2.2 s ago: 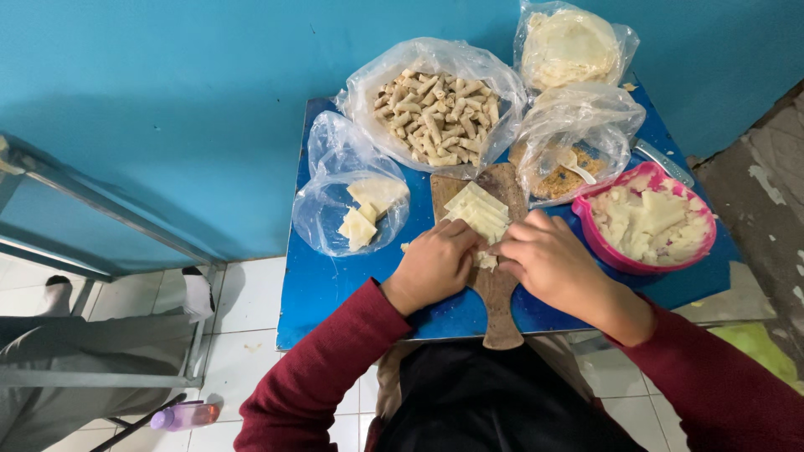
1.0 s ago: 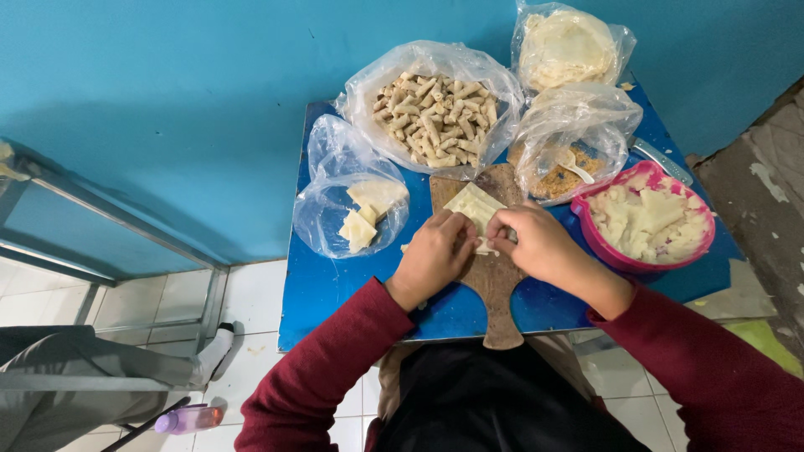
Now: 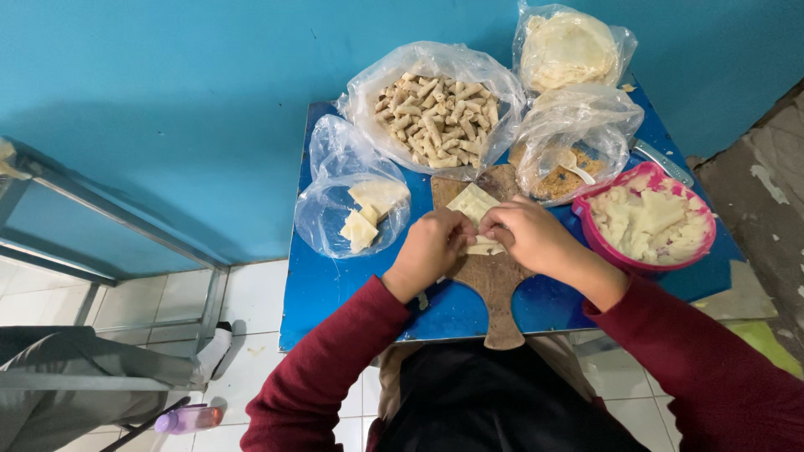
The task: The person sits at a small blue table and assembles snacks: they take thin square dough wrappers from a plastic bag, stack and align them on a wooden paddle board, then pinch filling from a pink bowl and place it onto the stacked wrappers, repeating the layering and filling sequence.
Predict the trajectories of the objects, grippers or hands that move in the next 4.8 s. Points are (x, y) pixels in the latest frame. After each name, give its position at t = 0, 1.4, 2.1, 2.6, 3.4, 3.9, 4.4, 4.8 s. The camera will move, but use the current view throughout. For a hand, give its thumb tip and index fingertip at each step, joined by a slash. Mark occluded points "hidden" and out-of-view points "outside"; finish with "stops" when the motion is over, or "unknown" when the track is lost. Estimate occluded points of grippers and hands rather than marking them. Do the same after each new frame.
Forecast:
thin dough wrapper: (477, 225) (473, 210) (465, 199) (412, 124) hidden hidden hidden hidden
left hand: (469, 239)/(467, 232) (468, 233)/(466, 225) (466, 231)/(458, 199) (431, 126)/(413, 103) (441, 329)/(454, 283) (471, 335)/(480, 290) (474, 335)/(484, 294) (452, 246)/(452, 231)
right hand: (484, 238)/(486, 229) (487, 225)/(482, 219) (491, 210)/(484, 193) (494, 200)/(497, 176) (583, 202)/(584, 190) (573, 165)/(575, 165) (579, 156)/(571, 154) (614, 149)/(604, 144)

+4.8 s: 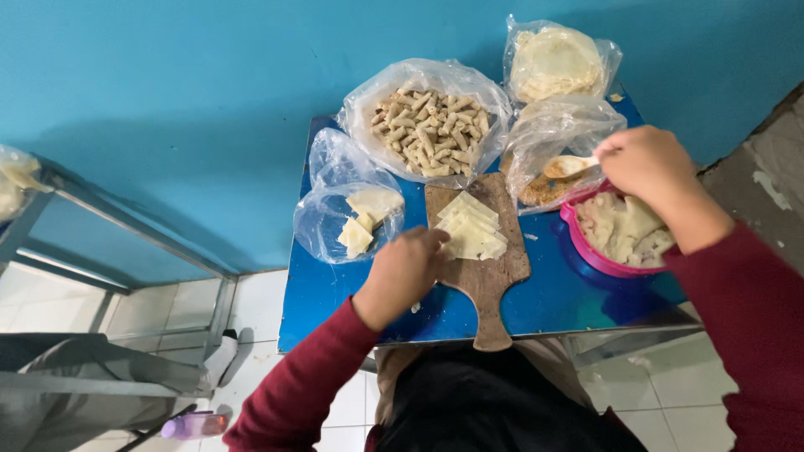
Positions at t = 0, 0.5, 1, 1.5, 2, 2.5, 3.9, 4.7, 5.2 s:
white plastic spoon: (574, 164) (503, 225) (490, 231) (575, 175) (582, 161) stops
torn dough wrapper scrap: (423, 276) (430, 276) (418, 267) (451, 265) (472, 264) (468, 241) hidden hidden hidden
left hand: (446, 253)/(446, 239) (428, 249)/(424, 247) (423, 261)/(418, 256) (442, 247)/(453, 250) (475, 267)/(481, 251) (421, 267)/(423, 266) (450, 248)/(442, 247) (465, 243)/(468, 232) (471, 261)/(475, 245)
right hand: (606, 156)/(596, 153) (525, 217)/(522, 213) (523, 231)/(512, 220) (599, 170)/(598, 176) (484, 254)/(480, 241) (477, 241)/(480, 228) (499, 247)/(510, 240) (494, 237)/(491, 231) (497, 251)/(492, 239)

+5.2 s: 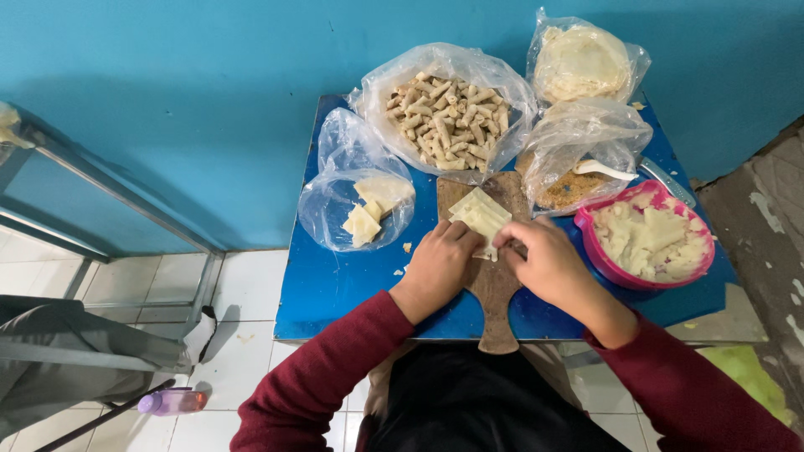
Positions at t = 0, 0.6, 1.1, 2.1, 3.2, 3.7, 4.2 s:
thin dough wrapper: (486, 236) (486, 227) (481, 224) (480, 215) (476, 206) (474, 202) (478, 195)
left hand: (474, 260)/(480, 244) (472, 251)/(471, 239) (475, 239)/(470, 231) (469, 230)/(468, 225) (467, 228)/(467, 225) (463, 224)/(469, 199) (460, 227)/(468, 195)
right hand: (503, 252)/(499, 239) (493, 254)/(499, 250) (488, 239)/(492, 235) (484, 234)/(487, 230) (483, 221)/(488, 214) (486, 222)/(483, 216) (489, 202)/(484, 192)

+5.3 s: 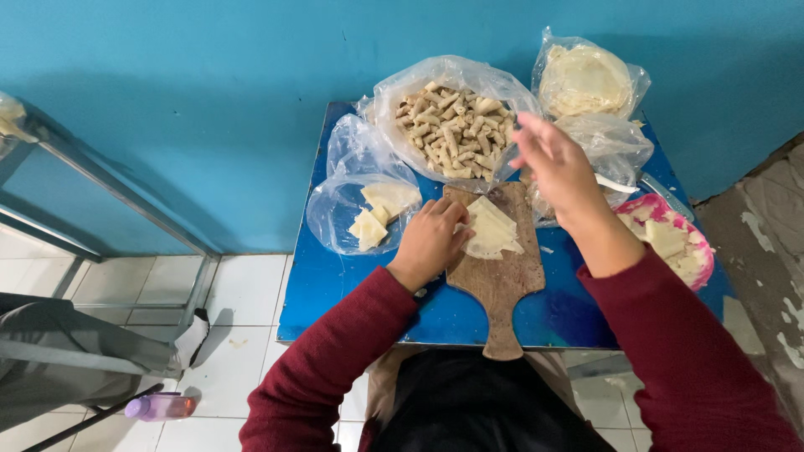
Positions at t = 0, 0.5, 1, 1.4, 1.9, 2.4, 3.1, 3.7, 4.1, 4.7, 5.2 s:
white plastic spoon: (609, 183) (592, 181) (593, 183) (601, 186) stops
right hand: (518, 136)/(517, 122) (586, 191)/(599, 183) (604, 189)/(610, 185) (624, 216)/(621, 212) (614, 281)/(624, 252) (609, 293)/(622, 263) (568, 283)/(574, 256) (528, 246)/(504, 231) (513, 244)/(479, 221) (525, 257)/(484, 233) (512, 230)/(504, 223)

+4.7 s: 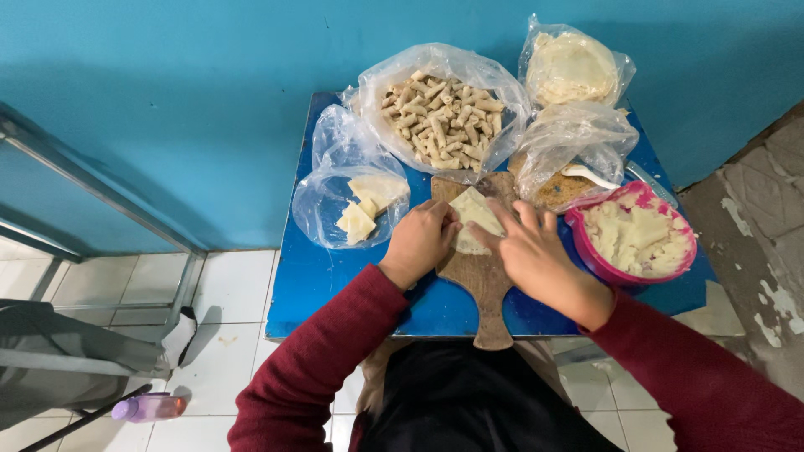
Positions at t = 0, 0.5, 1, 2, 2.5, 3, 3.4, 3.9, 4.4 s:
white plastic spoon: (587, 175) (587, 175) (587, 175) (578, 168) (567, 179) (569, 179) (580, 180) (507, 221) (487, 231)
left hand: (457, 226)/(451, 221) (458, 225)/(451, 221) (457, 225)/(451, 222) (457, 239)/(441, 232) (458, 233)/(446, 231) (457, 236)/(452, 225) (457, 235)/(454, 222) (455, 228)/(455, 219) (420, 261)/(413, 246)
right hand: (513, 247)/(472, 223) (500, 219)/(492, 212) (524, 225)/(497, 220) (600, 167)/(598, 171) (582, 165)/(587, 175) (589, 166)/(586, 178) (605, 166)/(606, 168) (523, 214)/(523, 209) (508, 247)/(501, 238)

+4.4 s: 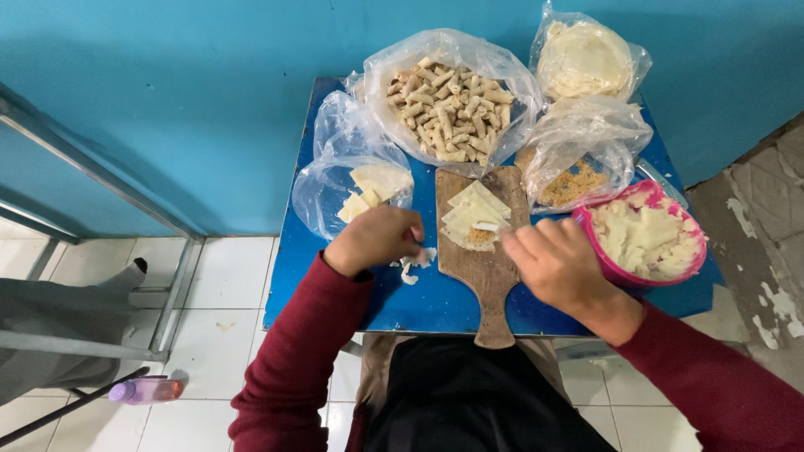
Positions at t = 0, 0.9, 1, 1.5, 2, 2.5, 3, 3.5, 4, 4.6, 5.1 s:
white plastic spoon: (491, 227) (585, 173) stops
thin dough wrapper: (471, 227) (471, 227) (471, 227) (476, 228) (479, 227) (481, 225) (485, 227) (481, 225) (480, 215) (477, 211) (473, 213)
torn dough wrapper scrap: (417, 260) (483, 224) (482, 228) hidden hidden hidden hidden hidden hidden hidden hidden
left hand: (421, 255)/(415, 240) (478, 225)/(476, 217) (471, 227)/(470, 220) (446, 222)/(448, 215) (458, 227)/(451, 220) (458, 223)/(454, 217) (470, 234)/(478, 217) (470, 238)/(474, 231) (474, 251)/(468, 234) (466, 224)/(467, 217) (458, 234)/(464, 221)
right hand: (512, 244)/(506, 235) (492, 229)/(493, 216) (491, 229)/(492, 217) (504, 228)/(496, 211) (510, 236)/(518, 231) (501, 231)/(508, 209) (502, 226)/(500, 194) (486, 233)/(490, 217) (488, 234)/(494, 232) (485, 227)/(486, 220) (480, 228)/(483, 222)

